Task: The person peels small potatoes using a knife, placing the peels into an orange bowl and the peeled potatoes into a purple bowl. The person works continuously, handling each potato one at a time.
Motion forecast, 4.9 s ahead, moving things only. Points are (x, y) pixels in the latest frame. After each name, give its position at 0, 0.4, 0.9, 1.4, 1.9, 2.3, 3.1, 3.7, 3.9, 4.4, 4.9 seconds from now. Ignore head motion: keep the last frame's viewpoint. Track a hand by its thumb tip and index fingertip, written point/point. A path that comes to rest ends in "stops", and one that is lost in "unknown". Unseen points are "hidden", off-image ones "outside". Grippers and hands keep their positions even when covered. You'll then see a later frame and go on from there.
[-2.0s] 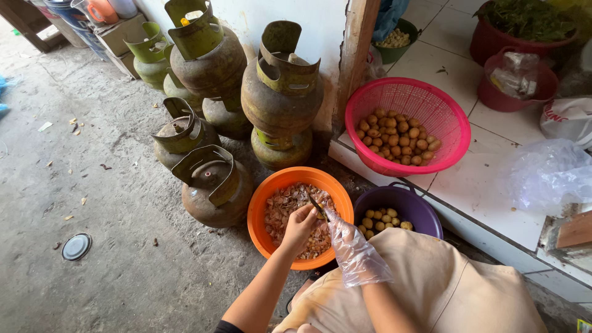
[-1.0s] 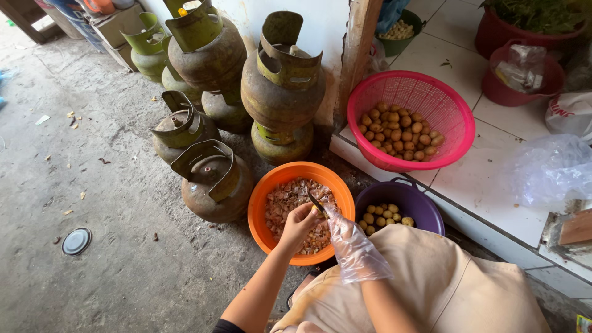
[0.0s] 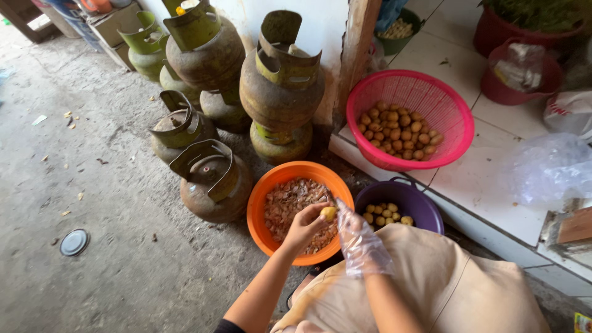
small kitchen knife: (339, 203) (331, 201) (315, 207) (316, 205) (328, 202) (315, 205) (321, 204) (329, 202) (329, 204) (316, 205) (321, 202)
small yellow potato: (328, 213) (315, 209) (313, 203) (315, 204) (325, 211) (313, 204) (317, 207) (322, 211) (319, 208) (315, 202) (321, 208)
left hand: (326, 215)/(329, 204) (313, 207)/(314, 201) (310, 205)/(311, 202) (310, 206)/(311, 204) (324, 210)/(327, 204) (310, 204)/(311, 201) (315, 206)/(318, 196) (322, 213)/(326, 203) (316, 209)/(319, 197) (315, 205)/(318, 196) (319, 207)/(323, 200)
right hand: (339, 216)/(336, 200) (342, 222)/(338, 207) (326, 227)/(325, 213) (337, 228)/(329, 217) (336, 218)/(330, 200) (335, 228)/(331, 216) (341, 226)/(335, 211) (342, 226)/(336, 206) (336, 223)/(334, 205) (336, 229)/(331, 213) (331, 221)/(327, 204)

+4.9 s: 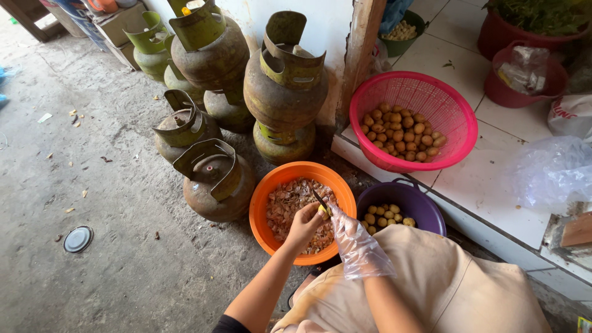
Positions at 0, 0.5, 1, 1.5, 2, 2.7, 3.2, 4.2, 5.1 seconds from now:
small kitchen knife: (324, 204) (319, 208) (317, 207) (320, 208) (318, 207) (337, 207) (317, 208) (325, 210) (317, 208)
left hand: (322, 210)/(325, 203) (312, 206)/(311, 200) (313, 208)/(312, 204) (315, 207)/(316, 201) (316, 207)/(318, 202) (323, 214)/(326, 207) (311, 207)/(311, 204) (315, 214)/(318, 209) (306, 206)/(314, 205)
right hand: (334, 224)/(329, 207) (336, 230)/(332, 215) (331, 224)/(328, 211) (340, 233)/(335, 218) (332, 229)/(334, 218) (343, 224)/(340, 209) (331, 228)/(331, 213) (341, 228)/(341, 213) (334, 231)/(330, 217)

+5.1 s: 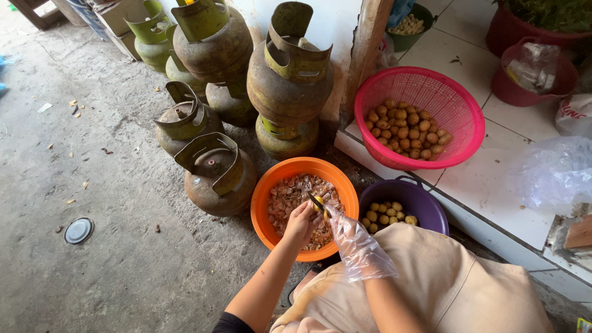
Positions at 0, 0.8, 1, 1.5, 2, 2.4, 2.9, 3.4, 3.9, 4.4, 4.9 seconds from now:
small kitchen knife: (320, 204) (324, 203) (319, 205) (324, 204) (319, 205) (319, 204) (326, 202) (317, 204) (333, 197) (322, 201) (316, 205)
small yellow potato: (317, 202) (316, 201) (315, 200) (319, 207) (317, 202) (317, 203) (316, 199) (314, 201) (328, 210) (311, 202) (315, 205)
left hand: (310, 202)/(317, 201) (312, 202)/(317, 198) (312, 203)/(316, 200) (318, 206)/(325, 203) (315, 203)/(321, 202) (313, 203)/(319, 201) (310, 201)/(315, 197) (311, 202)/(319, 203) (325, 210)/(332, 205) (305, 202)/(312, 200) (310, 202)/(320, 204)
right hand: (337, 228)/(333, 214) (340, 222)/(336, 209) (337, 228)/(335, 213) (341, 230)/(334, 212) (332, 224)/(333, 218) (330, 220)/(327, 209) (335, 215)/(332, 201) (327, 218)/(323, 205) (339, 222)/(331, 207) (338, 222)/(335, 208) (331, 219)/(331, 210)

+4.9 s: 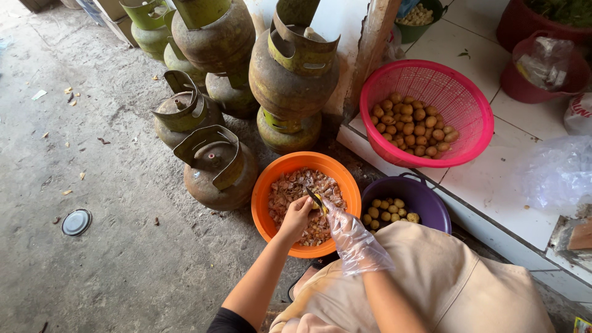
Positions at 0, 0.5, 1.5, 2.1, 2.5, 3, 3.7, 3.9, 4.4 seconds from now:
small kitchen knife: (317, 201) (331, 191) (389, 251) (380, 246) (349, 273) (339, 268) (305, 210) (298, 211) (303, 205)
left hand: (310, 198)/(320, 199) (306, 198)/(316, 193) (361, 309)/(374, 286) outside (339, 140)/(337, 123) (318, 120)/(319, 102) (289, 212)/(292, 202) (293, 210)/(296, 203) (296, 209)/(297, 196)
right hand: (332, 216)/(332, 207) (335, 217)/(327, 203) (410, 226)/(409, 220) (393, 238)/(386, 230) (359, 248)/(356, 238) (349, 244)/(351, 233) (313, 229)/(315, 212) (309, 231)/(308, 213) (317, 228)/(315, 216)

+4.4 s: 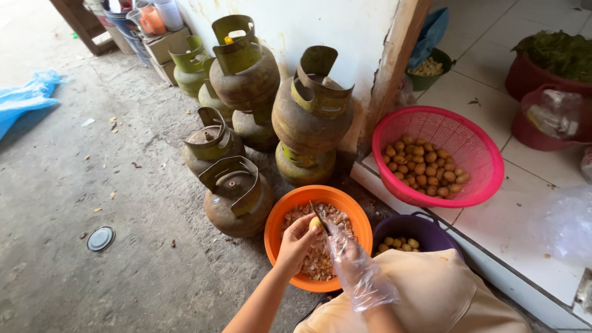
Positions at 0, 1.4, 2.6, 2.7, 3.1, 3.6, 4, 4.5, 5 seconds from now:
small kitchen knife: (324, 223) (316, 218) (325, 212) (322, 218) (317, 216) (321, 214) (331, 209) (319, 216) (321, 213)
left hand: (317, 227)/(317, 214) (311, 217)/(313, 208) (316, 222)/(318, 214) (314, 215)/(314, 206) (310, 214)/(310, 207) (312, 213)/(314, 206) (320, 221)/(323, 212) (313, 215)/(316, 208) (314, 212)/(316, 206)
right hand: (337, 246)/(335, 234) (328, 238)/(330, 225) (331, 230)/(326, 212) (332, 232)/(327, 216) (326, 233)/(323, 223) (330, 232)/(326, 217) (336, 219)/(329, 219) (328, 230)/(324, 215) (331, 231)/(328, 217)

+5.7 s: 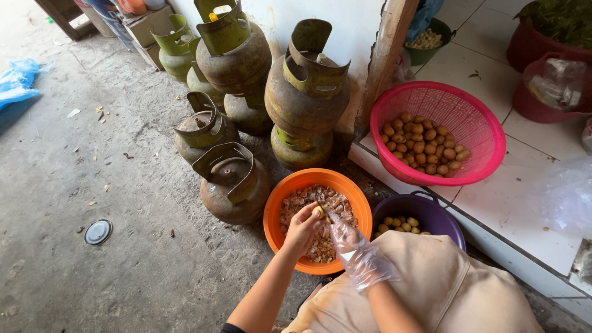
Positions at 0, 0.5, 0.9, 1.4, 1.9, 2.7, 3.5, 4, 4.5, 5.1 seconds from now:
left hand: (317, 212)/(320, 204) (322, 217)/(322, 205) (319, 213)/(320, 205) (319, 213)/(318, 198) (325, 220)/(325, 207) (326, 221)/(328, 208) (323, 216)/(323, 204) (321, 212)/(324, 204) (323, 213)/(325, 206) (318, 214)/(315, 206)
right hand: (335, 233)/(335, 222) (339, 229)/(336, 215) (332, 227)/(329, 215) (334, 232)/(333, 221) (336, 227)/(332, 214) (338, 223)/(334, 211) (338, 224)/(334, 212) (334, 226)/(333, 214) (337, 225)/(334, 210) (339, 229)/(338, 214)

